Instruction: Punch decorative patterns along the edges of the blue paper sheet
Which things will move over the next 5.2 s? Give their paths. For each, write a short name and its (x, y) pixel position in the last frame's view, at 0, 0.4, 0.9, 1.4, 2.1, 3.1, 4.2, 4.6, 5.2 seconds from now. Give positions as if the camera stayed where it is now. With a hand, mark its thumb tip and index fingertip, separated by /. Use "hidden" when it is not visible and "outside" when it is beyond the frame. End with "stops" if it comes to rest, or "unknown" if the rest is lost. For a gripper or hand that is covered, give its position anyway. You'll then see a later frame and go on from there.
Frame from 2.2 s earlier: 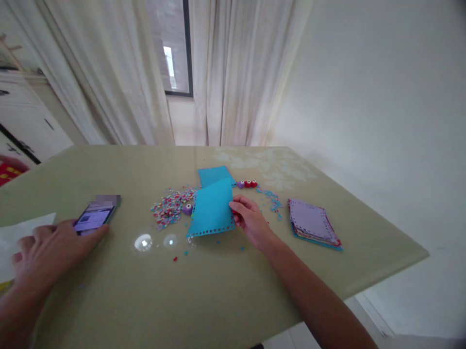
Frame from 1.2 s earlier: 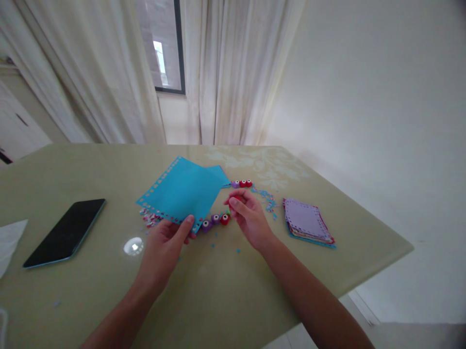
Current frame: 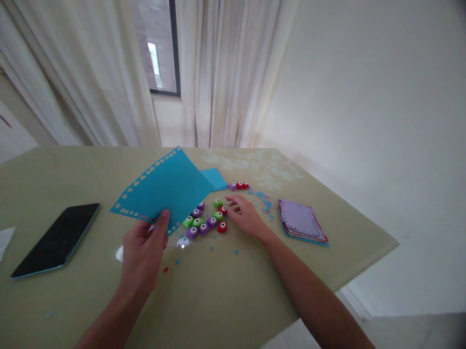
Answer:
blue paper sheet with punched edges: (165, 190) (156, 194) (166, 197) (171, 200) (171, 202) (174, 201) (183, 204) (182, 204) (176, 204)
purple craft punch: (232, 186) (231, 187) (231, 196) (212, 213) (210, 214) (211, 216) (210, 216) (210, 219) (213, 211)
left hand: (172, 211)/(166, 227) (178, 213)/(175, 222) (184, 215)/(183, 228) (194, 221)/(192, 233) (194, 220)/(193, 232) (195, 221)/(194, 232) (201, 225)/(199, 236) (199, 225)/(199, 236) (195, 222)/(196, 235)
right hand: (228, 209)/(222, 198) (235, 194)/(227, 184) (229, 200)/(230, 195) (203, 223)/(209, 213) (205, 222)/(209, 214) (205, 225)/(208, 215) (205, 220)/(207, 218) (204, 222)/(207, 221) (210, 212)/(212, 206)

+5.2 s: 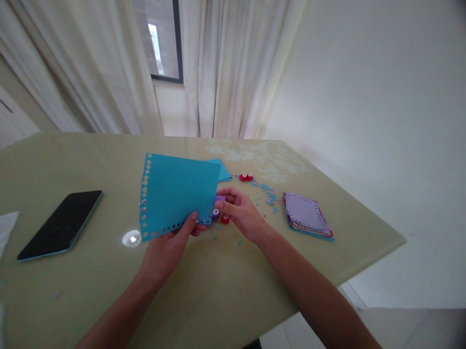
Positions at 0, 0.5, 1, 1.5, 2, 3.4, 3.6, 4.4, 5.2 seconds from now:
purple craft punch: (219, 202) (238, 201) stops
red craft punch: (243, 177) (243, 177) (244, 179) (225, 196) (221, 203) (218, 206) (215, 209) (233, 206) (242, 204)
left hand: (199, 213)/(200, 225) (195, 210)/(195, 224) (196, 209)/(197, 223) (197, 211)/(198, 226) (200, 214)/(200, 228) (203, 217)/(202, 233) (205, 219)/(204, 234) (204, 218)/(204, 228) (201, 211)/(201, 232)
right hand: (214, 203)/(217, 197) (235, 203)/(234, 200) (246, 181)/(242, 177) (220, 197)/(222, 190) (211, 207)/(214, 203) (214, 205)/(216, 206) (210, 205)/(215, 210) unknown

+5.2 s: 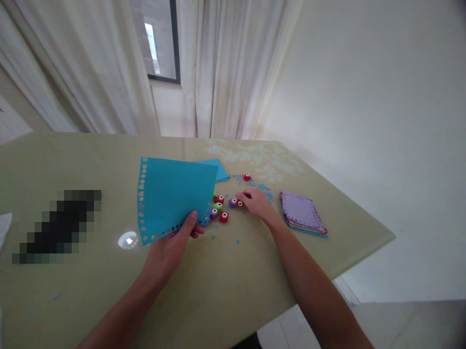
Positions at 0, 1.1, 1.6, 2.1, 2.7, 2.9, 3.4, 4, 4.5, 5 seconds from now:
blue paper sheet with punched edges: (176, 198) (178, 197) (172, 200) (178, 200) (179, 197) (186, 197) (188, 196) (188, 199) (181, 195) (178, 185)
red craft punch: (240, 204) (229, 203) stops
red craft punch: (247, 177) (246, 179) (223, 199) (223, 204) (220, 203) (219, 203) (217, 206) (216, 208) (237, 195) hidden
left hand: (200, 210)/(200, 230) (198, 210)/(199, 229) (197, 213)/(196, 230) (199, 215)/(197, 230) (199, 215)/(197, 230) (201, 217)/(199, 232) (204, 217)/(201, 232) (204, 218)/(201, 235) (201, 215)/(196, 233) (174, 202)/(174, 207)
right hand: (238, 194)/(241, 203) (237, 180)/(237, 178) (218, 199)/(216, 198) (207, 216)/(214, 206) (208, 215)/(215, 207) (211, 210)/(215, 207) (213, 205)/(213, 209) (210, 207)/(213, 209) (232, 199)/(231, 189) (211, 215)/(218, 191)

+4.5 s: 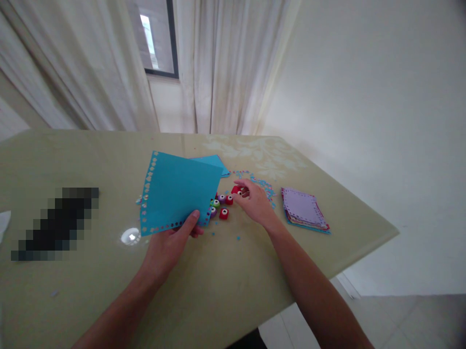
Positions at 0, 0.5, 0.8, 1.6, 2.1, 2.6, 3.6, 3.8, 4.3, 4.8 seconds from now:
blue paper sheet with punched edges: (180, 192) (176, 181) (159, 174) (133, 168) (155, 170) (186, 179) (168, 178) (163, 179) (165, 181) (170, 180)
purple craft punch: hidden hidden hidden hidden hidden hidden (243, 204) (236, 205) (222, 208) (214, 197)
green craft punch: hidden hidden (210, 188) (219, 183) (236, 174) (239, 172) stops
left hand: (200, 212)/(196, 230) (172, 199)/(173, 204) (159, 191)/(156, 197) (137, 189)/(133, 192) (153, 190)/(151, 193) (183, 199)/(181, 196) (186, 201)/(179, 210) (187, 200)/(181, 212) (188, 201)/(186, 208) (193, 204)/(189, 214)
right hand: (232, 195)/(231, 185) (211, 211)/(218, 187) (202, 225)/(208, 192) (200, 202)/(194, 193) (228, 194)/(220, 188) (208, 184)/(210, 192) (244, 206)/(245, 204) (233, 207)/(236, 204) (219, 216)/(221, 210) (212, 200)/(214, 194)

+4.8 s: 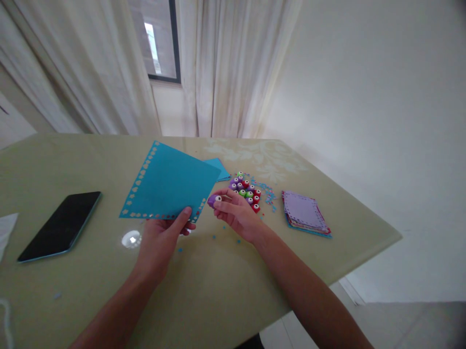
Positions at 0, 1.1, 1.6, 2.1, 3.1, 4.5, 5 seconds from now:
blue paper sheet with punched edges: (172, 184) (185, 189) (186, 191) (184, 190) (171, 190) (182, 190) (189, 196)
purple craft punch: (215, 201) (213, 201) (213, 204) (214, 203) (210, 220) stops
purple craft punch: hidden hidden hidden hidden (238, 204) (220, 198) (221, 200)
left hand: (195, 208)/(190, 218) (201, 214)/(195, 222) (202, 215)/(197, 223) (201, 213)/(196, 223) (193, 208)/(192, 215) (199, 213)/(194, 226) (202, 216)/(197, 233)
right hand: (213, 204)/(215, 197) (213, 201)/(214, 200) (211, 202)/(215, 204) (213, 200)/(215, 202) (241, 207)/(237, 206) (212, 207)/(221, 190) (217, 199)/(220, 200)

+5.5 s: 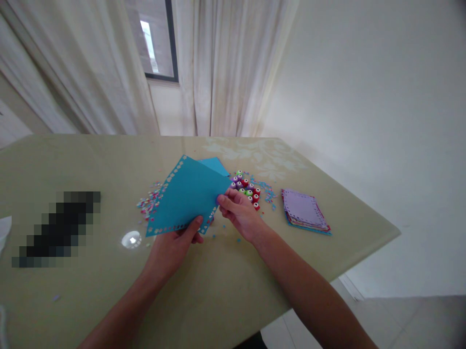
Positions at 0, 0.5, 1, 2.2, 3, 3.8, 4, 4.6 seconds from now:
purple craft punch: (220, 200) (221, 198) (223, 207) (219, 214) stops
left hand: (203, 217)/(198, 236) (205, 218)/(200, 236) (198, 213)/(194, 227) (198, 213)/(193, 225) (202, 217)/(194, 241) (200, 216)/(194, 230) (201, 215)/(195, 226) (199, 211)/(194, 217)
right hand: (217, 197)/(221, 201) (219, 193)/(223, 200) (223, 213)/(220, 206) (216, 203)/(221, 190) (223, 195)/(224, 190) (221, 195)/(220, 191) stops

